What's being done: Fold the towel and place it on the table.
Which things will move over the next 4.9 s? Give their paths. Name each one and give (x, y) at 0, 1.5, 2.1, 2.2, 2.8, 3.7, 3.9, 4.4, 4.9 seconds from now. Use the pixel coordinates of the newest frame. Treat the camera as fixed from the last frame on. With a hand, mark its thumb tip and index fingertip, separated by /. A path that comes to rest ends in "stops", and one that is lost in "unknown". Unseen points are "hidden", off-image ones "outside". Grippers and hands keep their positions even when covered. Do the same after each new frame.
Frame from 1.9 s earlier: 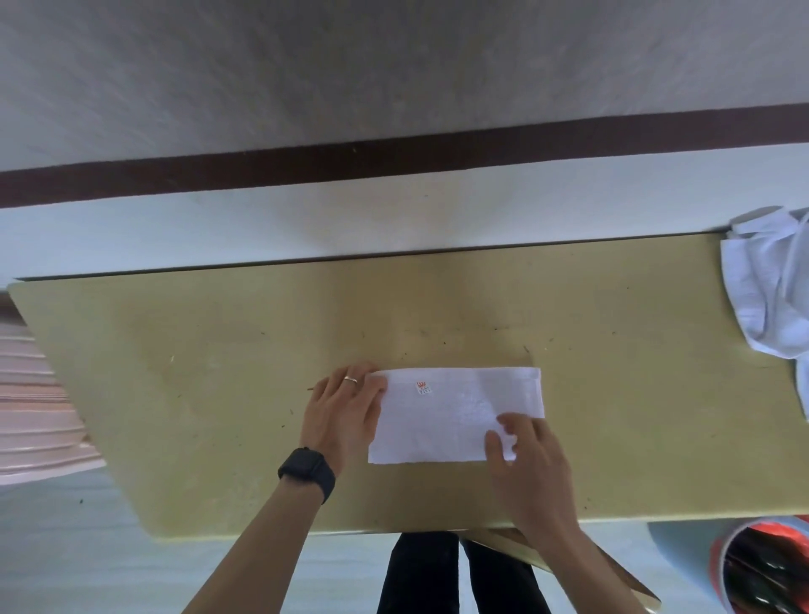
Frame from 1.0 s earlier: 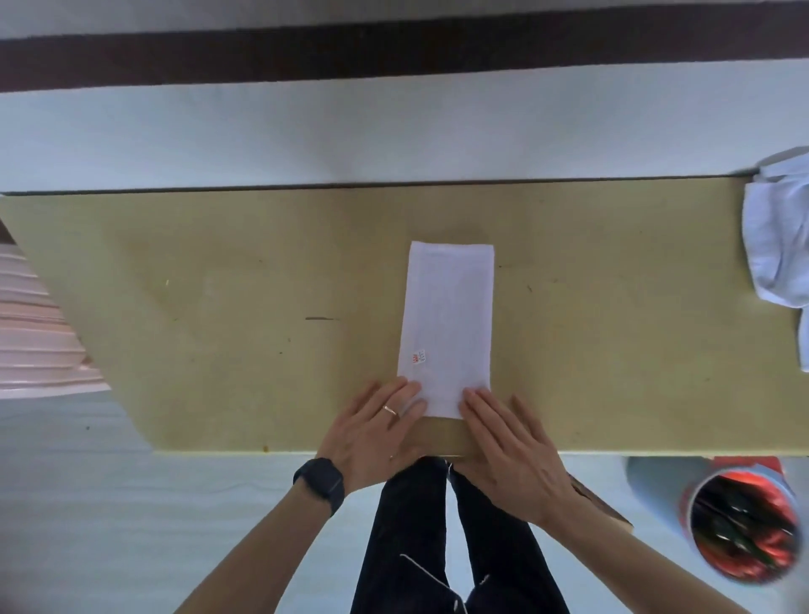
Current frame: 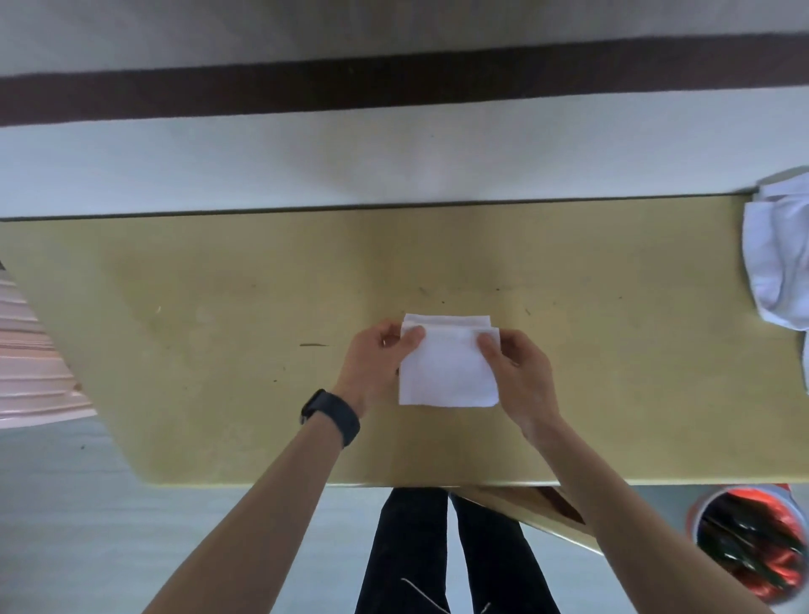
small white towel: (449, 363) (473, 361) (478, 358) (479, 360) (479, 336) hidden hidden hidden hidden
left hand: (419, 330)/(417, 336) (460, 373)/(451, 323) (448, 349)/(426, 350) (446, 348)/(430, 352) (428, 363)/(420, 355) unknown
right hand: (486, 336)/(481, 340) (490, 359)/(506, 318) (501, 338)/(524, 336) (505, 340)/(521, 341) (540, 309)/(544, 300) unknown

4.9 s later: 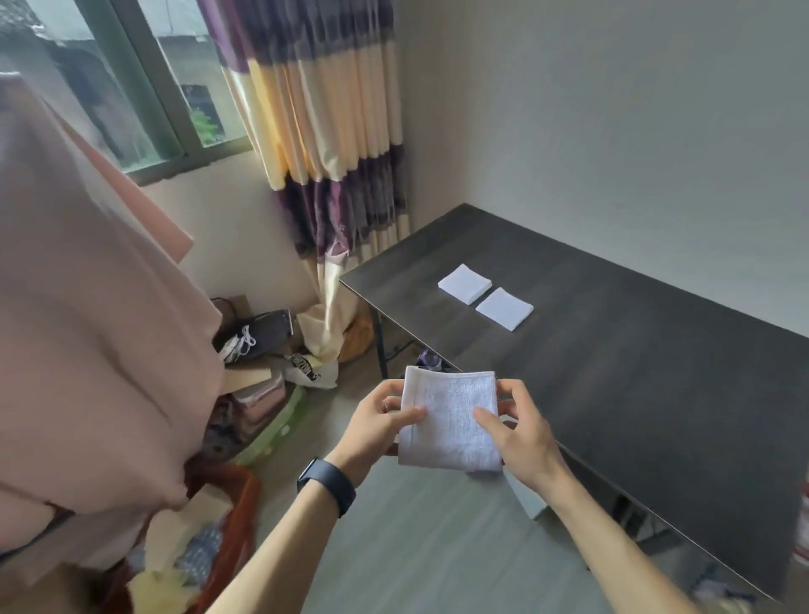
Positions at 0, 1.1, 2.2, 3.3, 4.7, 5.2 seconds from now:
small white towel: (450, 419) (499, 297) (505, 301) (513, 295) hidden hidden
left hand: (425, 410)/(422, 392) (492, 285)/(492, 287) (499, 290)/(496, 285) (513, 300)/(530, 285) unknown
right hand: (475, 410)/(485, 393) (517, 298)/(520, 299) (526, 306)/(533, 311) (536, 309)/(552, 306) unknown

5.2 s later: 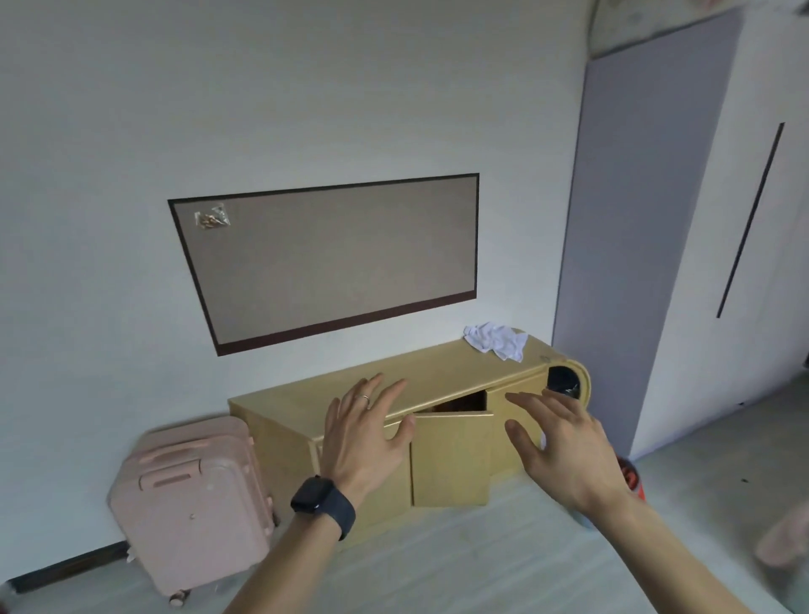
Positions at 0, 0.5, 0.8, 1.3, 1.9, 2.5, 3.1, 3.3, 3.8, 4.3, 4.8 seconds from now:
small white towel: hidden hidden hidden (467, 305) (473, 327) (445, 299) (407, 306) (408, 314) (398, 315) (397, 332) (404, 355)
left hand: (412, 413)/(403, 376) (420, 331)/(414, 316) (422, 328)/(418, 319) (437, 342)/(434, 338) (440, 369)/(433, 361) (446, 308)/(442, 303) (401, 315)/(399, 320) (387, 320)/(385, 326) (373, 321)/(373, 322) (381, 358)/(379, 366) (388, 390)/(388, 392)
right hand: (510, 423)/(508, 398) (486, 330)/(485, 318) (474, 329)/(474, 320) (475, 339)/(476, 337) (483, 350)/(482, 349) (452, 302)/(450, 304) (420, 312)/(419, 312) (423, 321)/(422, 321) (424, 313)/(423, 314) (432, 352)/(430, 351) (438, 380)/(438, 382)

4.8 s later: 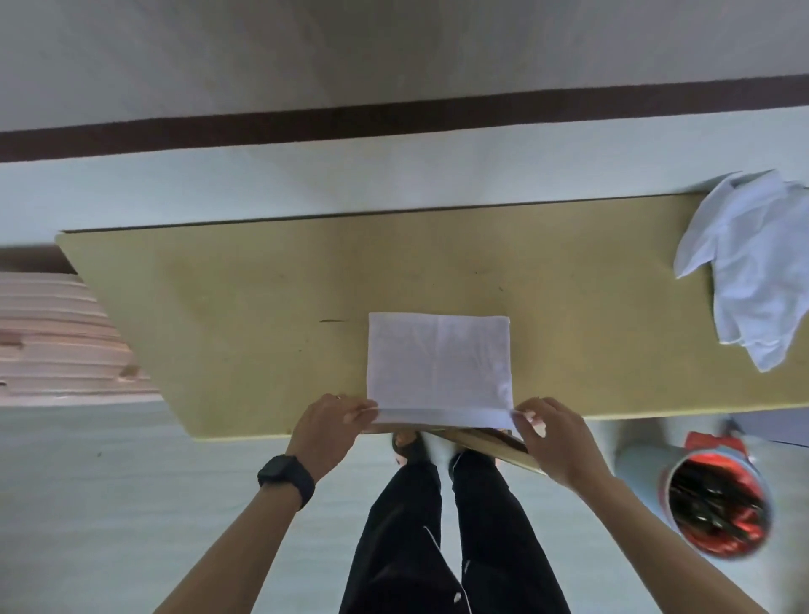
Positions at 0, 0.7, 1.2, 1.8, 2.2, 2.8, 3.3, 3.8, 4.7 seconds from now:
small white towel: (440, 370) (439, 340) (437, 340) (434, 311) (426, 300) (421, 355) (412, 322) (416, 313) (431, 302)
left hand: (373, 409)/(374, 404) (373, 312)/(375, 308) (374, 313)/(374, 313) (376, 345)/(371, 354) (398, 368)/(394, 360) (385, 416)/(403, 418) (399, 349)/(392, 351) (392, 293)/(390, 301) (413, 314)/(397, 301)
right hand: (514, 415)/(512, 417) (510, 317)/(504, 315) (508, 321)/(507, 316) (452, 297)/(459, 278) (451, 351)/(449, 328) (467, 428)/(453, 417) (448, 343)/(449, 345) (453, 290)/(448, 300) (468, 303)/(492, 289)

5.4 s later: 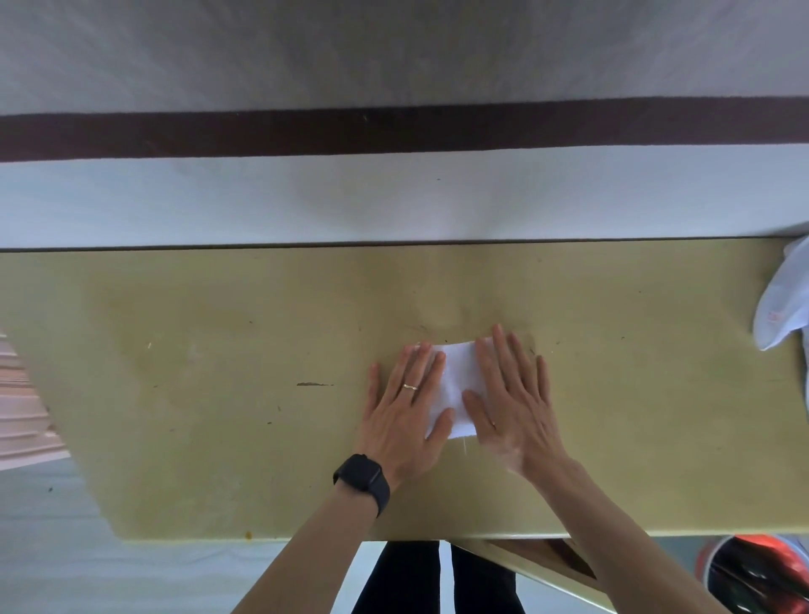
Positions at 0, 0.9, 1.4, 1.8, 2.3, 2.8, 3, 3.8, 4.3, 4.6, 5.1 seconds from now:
left hand: (446, 408)/(436, 353) (429, 371)/(411, 359) (380, 309)/(365, 251) unknown
right hand: (473, 389)/(487, 339) (487, 369)/(492, 357) (631, 261)/(655, 250) unknown

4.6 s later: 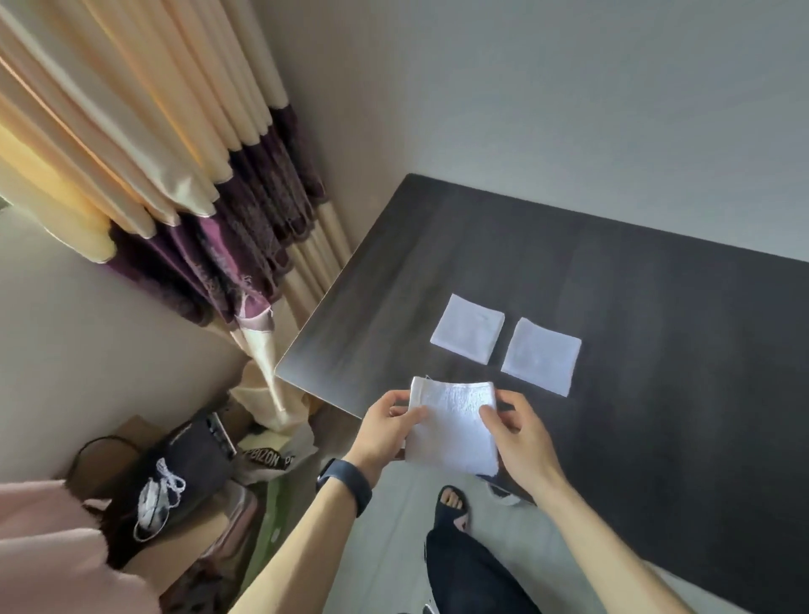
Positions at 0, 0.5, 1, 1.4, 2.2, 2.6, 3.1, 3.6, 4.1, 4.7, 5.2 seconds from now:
small white towel: (451, 425) (465, 314) (465, 307) (464, 303) (466, 312) (465, 306) hidden hidden hidden hidden hidden
left hand: (426, 407)/(423, 401) (448, 309)/(447, 310) (450, 303)/(449, 305) (452, 303)/(445, 301) (459, 327)/(458, 300) (514, 354)/(531, 314) outside unknown
right hand: (484, 407)/(487, 397) (496, 319)/(498, 321) (495, 318)/(501, 321) (493, 317)/(508, 320) (476, 329)/(498, 318) (586, 380)/(604, 369) unknown

